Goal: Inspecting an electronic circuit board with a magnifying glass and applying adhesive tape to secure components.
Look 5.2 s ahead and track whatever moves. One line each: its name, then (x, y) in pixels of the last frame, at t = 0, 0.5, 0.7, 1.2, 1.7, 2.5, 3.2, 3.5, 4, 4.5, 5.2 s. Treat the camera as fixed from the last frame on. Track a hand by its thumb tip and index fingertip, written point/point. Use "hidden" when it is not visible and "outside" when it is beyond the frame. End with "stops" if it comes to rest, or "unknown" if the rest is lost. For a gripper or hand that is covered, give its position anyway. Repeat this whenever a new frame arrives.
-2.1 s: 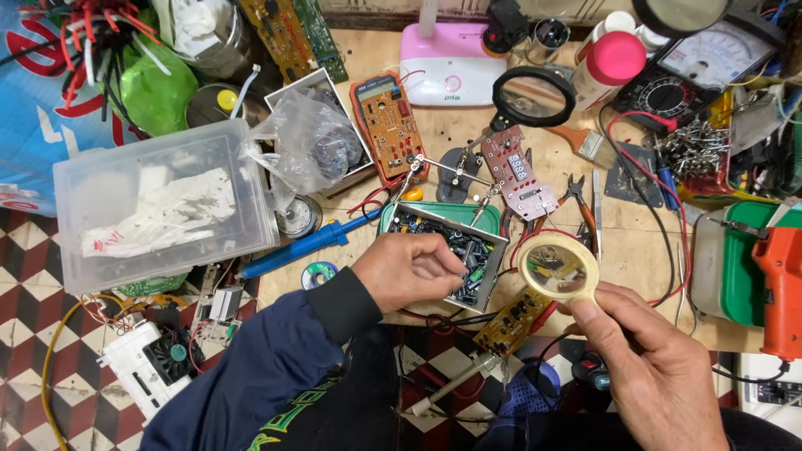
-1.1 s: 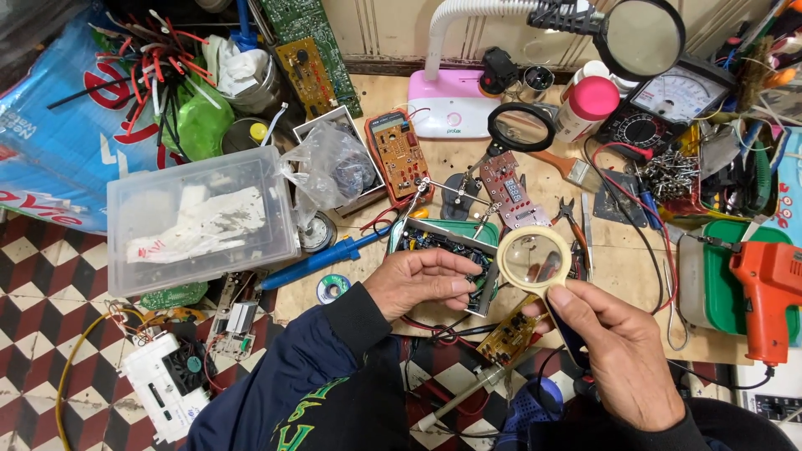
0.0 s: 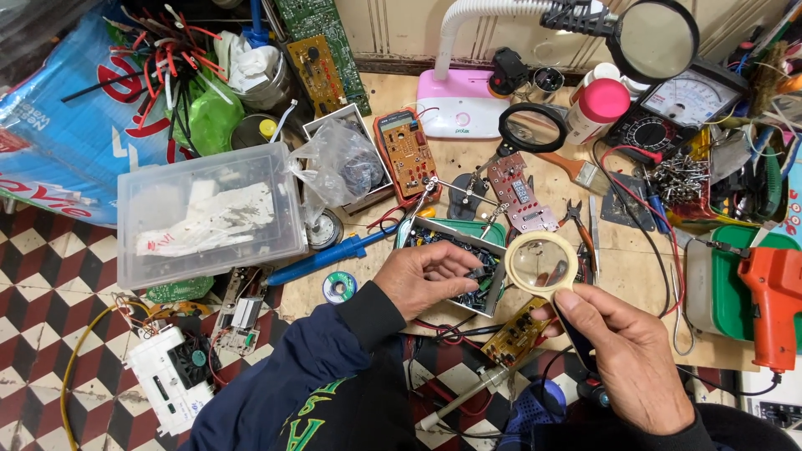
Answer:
cream magnifying glass with blue handle: (541, 263) (539, 265) (539, 265) (483, 298) (480, 299) (479, 299) (546, 270) (548, 270) (542, 269) (536, 275) (533, 277)
small dark capacitor: (479, 274) (477, 278) (477, 278) (477, 301) (477, 301) (476, 304) hidden hidden hidden hidden hidden
left hand: (473, 287)/(477, 267) (475, 292)/(477, 272) (476, 294)/(476, 274) (469, 290)/(474, 277) (468, 292)/(474, 277) (469, 288)/(475, 277) (442, 271)/(449, 262) (435, 325)/(427, 282) (447, 330)/(450, 269) (447, 321)/(443, 248) (443, 315)/(430, 264)
right hand: (560, 296)/(538, 305) (558, 298)/(537, 309) (559, 298)/(536, 308) (506, 328)/(482, 318) (504, 329)/(481, 323) (504, 330)/(482, 324) (565, 307)/(543, 302) (565, 304)/(551, 292) (559, 299)/(543, 290) (558, 310)/(545, 289) (557, 313)/(543, 298)

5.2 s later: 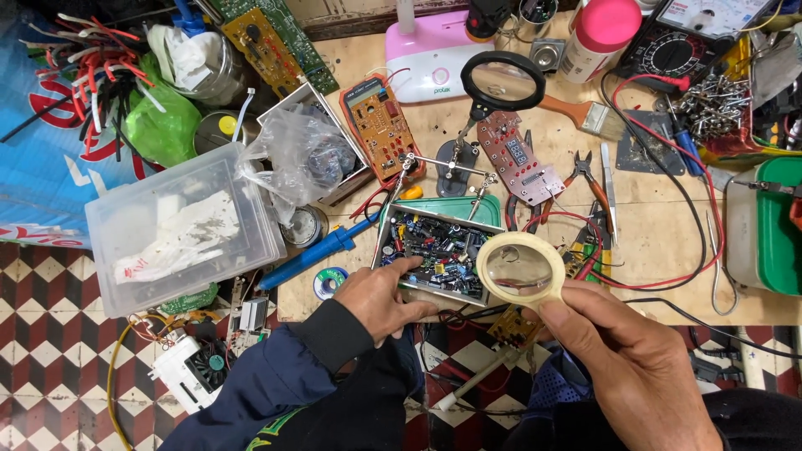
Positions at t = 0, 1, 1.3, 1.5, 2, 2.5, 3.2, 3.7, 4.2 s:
cream magnifying glass with blue handle: (520, 269) (567, 326) (483, 209) (488, 180) (471, 184) (474, 182) (532, 202) (525, 208) (521, 210)
small white multi-pin connector: hidden hidden hidden hidden hidden hidden (445, 277) (450, 299) (454, 334)
left hand: (433, 311)/(418, 253) (420, 281)/(410, 283) (416, 278)/(395, 239) (458, 298)/(411, 237) (506, 338)/(467, 270) (425, 278)/(413, 261) (422, 261)/(423, 267) (425, 268)/(434, 275) (430, 291)/(439, 305)
right hand: (549, 312)/(534, 292) (613, 383)/(579, 425) (518, 251)/(503, 296) (518, 211)/(504, 266) (498, 216)/(484, 262) (502, 216)/(491, 263) (566, 247)/(537, 289) (559, 250)/(532, 277) (527, 267)/(536, 288)

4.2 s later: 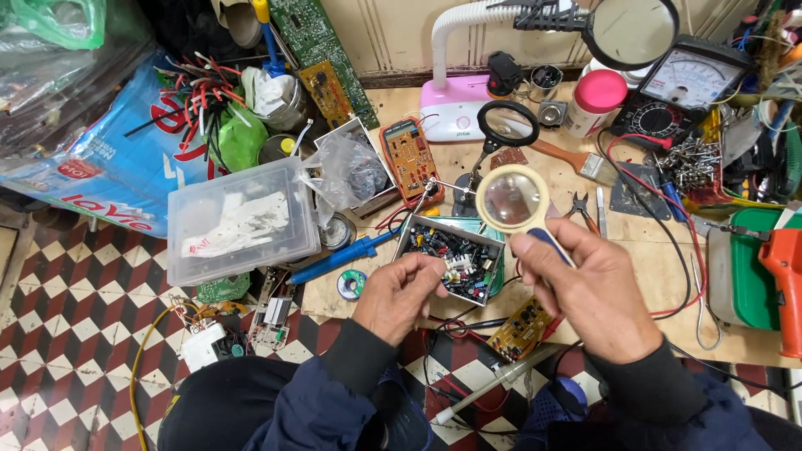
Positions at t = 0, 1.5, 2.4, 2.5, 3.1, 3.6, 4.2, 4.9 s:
cream magnifying glass with blue handle: (513, 199) (479, 238) (485, 237) (482, 236) (512, 218) (510, 209) (517, 202) (537, 197)
small white multi-pin connector: (455, 268) (464, 282) (468, 280) (467, 279) (465, 282) stops
left hand: (440, 265)/(446, 281) (436, 288)/(454, 290) (436, 290)/(453, 287) (437, 288)/(451, 286) (456, 283)/(458, 286) (410, 288)/(404, 290) (411, 270)/(411, 266) (424, 260)/(421, 264)
right hand: (515, 242)/(521, 260) (478, 275)/(488, 287) (479, 276)/(497, 298) (477, 275)/(493, 298) (513, 252)/(505, 260) (510, 245)/(502, 260) (514, 239)/(503, 257) (530, 232)/(527, 258)

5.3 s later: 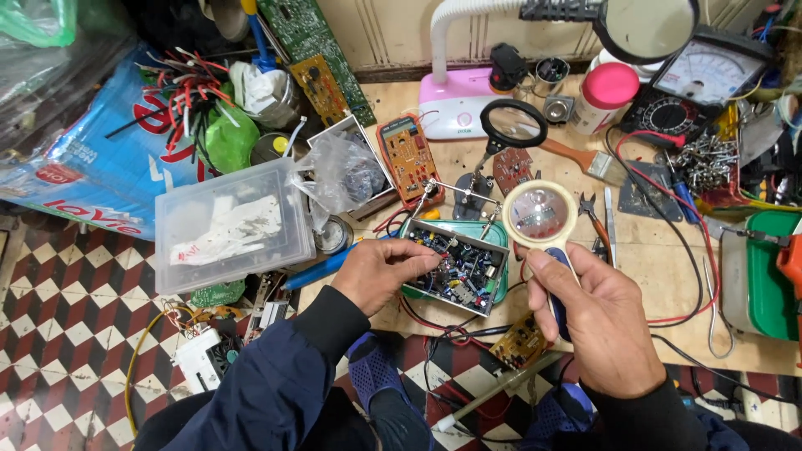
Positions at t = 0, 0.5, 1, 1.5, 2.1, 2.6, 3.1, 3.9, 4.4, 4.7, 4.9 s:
cream magnifying glass with blue handle: (539, 214) (513, 214) (525, 212) (513, 212) (501, 219) (505, 217) (504, 222) (503, 225) (495, 231) (491, 234) (490, 236)
small pale yellow component: (445, 259) (476, 259) (484, 270) (481, 264) (487, 259) hidden hidden hidden hidden hidden hidden
left hand: (434, 264)/(436, 260) (455, 288)/(476, 289) (468, 290)/(479, 276) (381, 242)/(384, 243) (396, 269)/(394, 277) (432, 315)/(416, 287) (442, 314)/(430, 264) (424, 319)/(416, 269) (426, 310)/(414, 271) (422, 315)/(410, 280) (413, 295)/(414, 272)
right hand: (532, 253)/(514, 255) (499, 259)/(490, 254) (497, 264)/(506, 267) (494, 260)/(499, 267) (493, 263)/(505, 259) (494, 258)/(511, 285) (495, 264)/(507, 278) (494, 267)/(505, 287) (489, 274)/(499, 290) (489, 279)/(495, 278) (489, 279)/(495, 279)

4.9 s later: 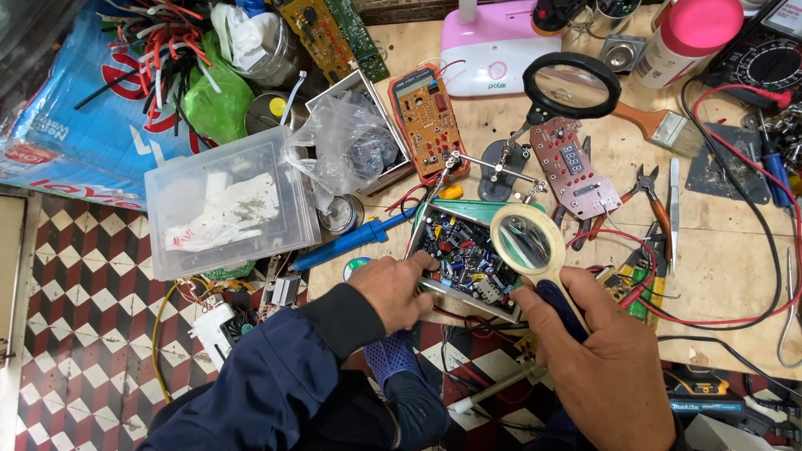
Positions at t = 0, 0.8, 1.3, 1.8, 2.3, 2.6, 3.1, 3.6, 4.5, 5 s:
cream magnifying glass with blue handle: (528, 242) (524, 243) (527, 243) (555, 240) (501, 294) (469, 314) (468, 314) (469, 314) (599, 260) (652, 278)
small box of mixed electronic components: (466, 261) (466, 261) (466, 261) (466, 261) (466, 261) (466, 261) (466, 261) (466, 261) (468, 275) (463, 284)
tiny black electronic component: hidden hidden hidden (456, 275) (490, 292) (491, 308) (494, 302) (490, 307) hidden hidden
left hand: (431, 296)/(432, 266) (431, 260)/(423, 268) (436, 258)/(433, 257) (442, 288)/(453, 263) (451, 291)/(453, 275) (457, 293)/(462, 270) (466, 302)/(473, 265) (467, 303)/(474, 266) (426, 277)/(401, 260) (406, 264)/(407, 247)
right hand: (523, 298)/(530, 295) (522, 301)/(526, 293) (527, 301)/(531, 294) (550, 297)/(529, 303) (529, 345)/(486, 346) (495, 358)/(459, 347) (493, 360)/(478, 382) (493, 356)/(477, 383) (611, 308)/(569, 335) (661, 336)/(607, 346)

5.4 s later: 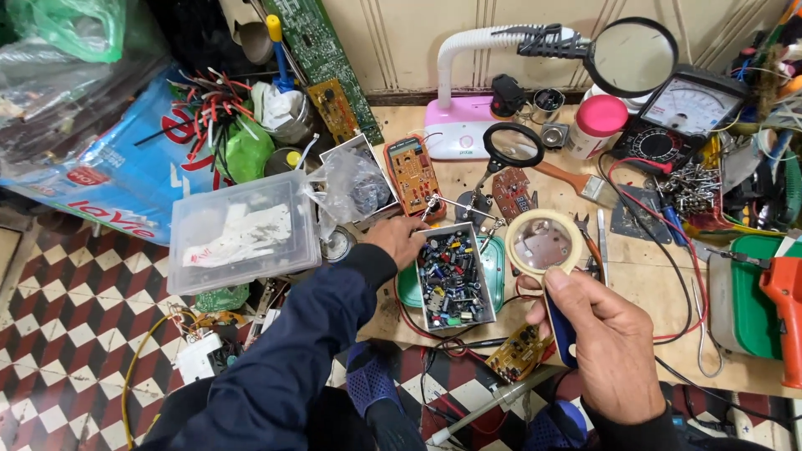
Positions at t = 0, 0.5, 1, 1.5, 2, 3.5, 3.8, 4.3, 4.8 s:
cream magnifying glass with blue handle: (544, 244) (521, 237) (526, 241) (523, 243) (516, 245) (463, 285) (433, 307) stops
small box of mixed electronic components: (452, 277) (436, 265) stops
tiny black electronic component: hidden hidden hidden hidden hidden (477, 285) (465, 292) (446, 302) (449, 302)
left hand: (422, 234)/(427, 231) (420, 277)/(417, 263) (417, 270)/(417, 250) (423, 253)/(416, 248) (426, 257)/(420, 257) (426, 299)/(429, 279) (431, 305)/(429, 280) stops
right hand: (551, 274)/(523, 286) (531, 266)/(505, 287) (537, 271)/(511, 297) (534, 271)/(507, 297) (529, 274)/(501, 292) (480, 319)/(458, 326) (448, 337)/(432, 332) stops

